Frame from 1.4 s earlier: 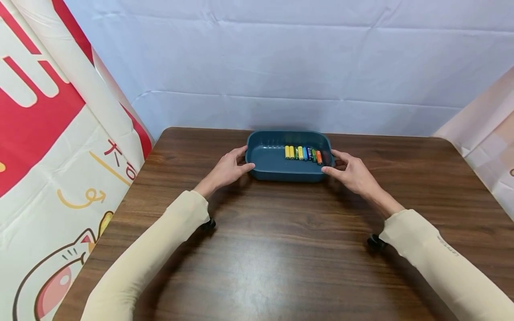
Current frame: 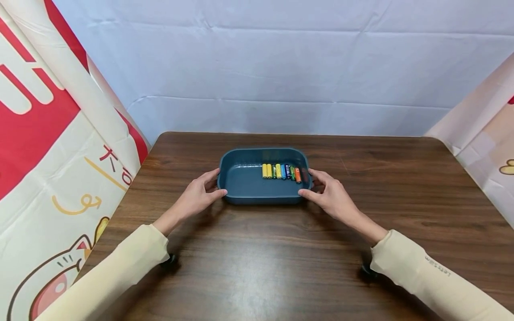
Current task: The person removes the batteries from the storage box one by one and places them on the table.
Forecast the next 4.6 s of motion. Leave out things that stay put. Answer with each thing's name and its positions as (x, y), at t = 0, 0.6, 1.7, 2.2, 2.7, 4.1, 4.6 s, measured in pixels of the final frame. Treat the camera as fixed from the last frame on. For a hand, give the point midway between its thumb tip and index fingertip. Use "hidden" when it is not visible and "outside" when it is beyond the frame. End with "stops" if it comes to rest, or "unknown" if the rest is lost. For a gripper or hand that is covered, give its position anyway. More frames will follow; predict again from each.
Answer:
dark teal storage box: (265, 176) (262, 181) (279, 193) (296, 196) (313, 197) (347, 202) (356, 203)
yellow battery: (265, 170) (261, 175) (277, 186) (291, 189) (305, 190) (334, 194) (342, 194)
yellow battery: (270, 170) (266, 175) (282, 185) (296, 188) (310, 190) (340, 193) (347, 194)
black and green battery: (274, 171) (271, 176) (286, 186) (301, 189) (316, 191) (345, 195) (353, 196)
left hand: (229, 179) (225, 186) (240, 199) (256, 201) (271, 203) (303, 206) (313, 207)
right hand: (310, 180) (307, 185) (327, 200) (344, 204) (362, 206) (399, 211) (410, 210)

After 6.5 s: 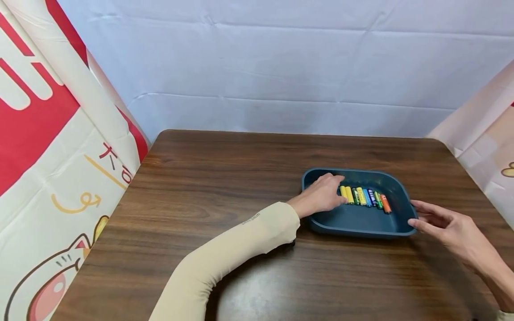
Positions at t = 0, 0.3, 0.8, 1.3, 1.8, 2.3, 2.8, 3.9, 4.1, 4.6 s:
yellow battery: (344, 193) (344, 193) (344, 193) (345, 195) (345, 196) (345, 197) (345, 194) (294, 170) (276, 171) (256, 183)
left hand: (353, 189) (351, 191) (352, 194) (353, 198) (351, 198) (350, 199) (351, 197) (302, 173) (284, 173) (263, 185)

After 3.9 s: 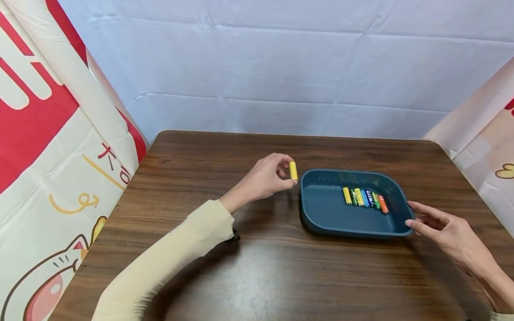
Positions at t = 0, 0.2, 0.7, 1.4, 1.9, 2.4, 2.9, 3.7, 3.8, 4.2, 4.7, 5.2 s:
yellow battery: (293, 171) (276, 171) (255, 184) (256, 197) (256, 198) (256, 198) (259, 198) (265, 197) stops
left hand: (301, 174) (283, 174) (262, 186) (263, 199) (262, 200) (262, 199) (263, 199) (271, 198) (271, 198) (269, 198) (273, 186) (312, 178)

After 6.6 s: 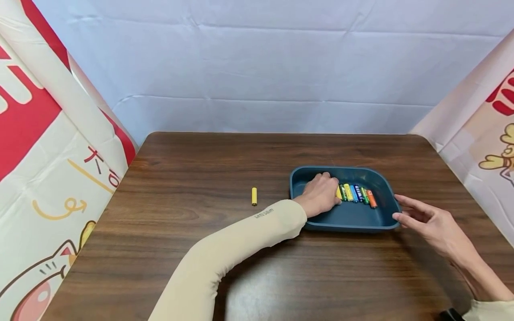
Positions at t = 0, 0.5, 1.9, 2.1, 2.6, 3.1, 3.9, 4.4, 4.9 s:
yellow battery: (338, 193) (337, 192) (247, 196) stops
left hand: (345, 196) (343, 194) (252, 198) (252, 199) (253, 198) (254, 197) (253, 195) (294, 173) (344, 180)

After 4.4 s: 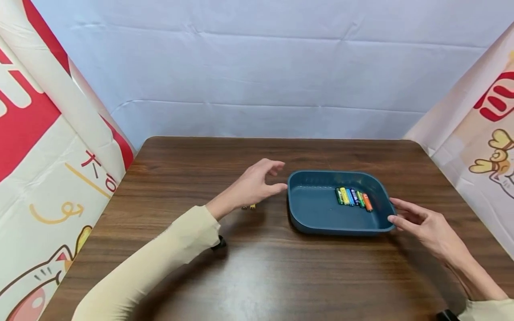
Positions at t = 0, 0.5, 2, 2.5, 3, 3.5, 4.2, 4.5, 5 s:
black and green battery: (339, 196) (339, 196) (340, 196) (339, 194) (335, 186) (285, 177) (239, 186) (235, 192) (234, 198)
left hand: (291, 176) (339, 183) (347, 200) (347, 201) (343, 189) (293, 179) (247, 190) (243, 194) (241, 200)

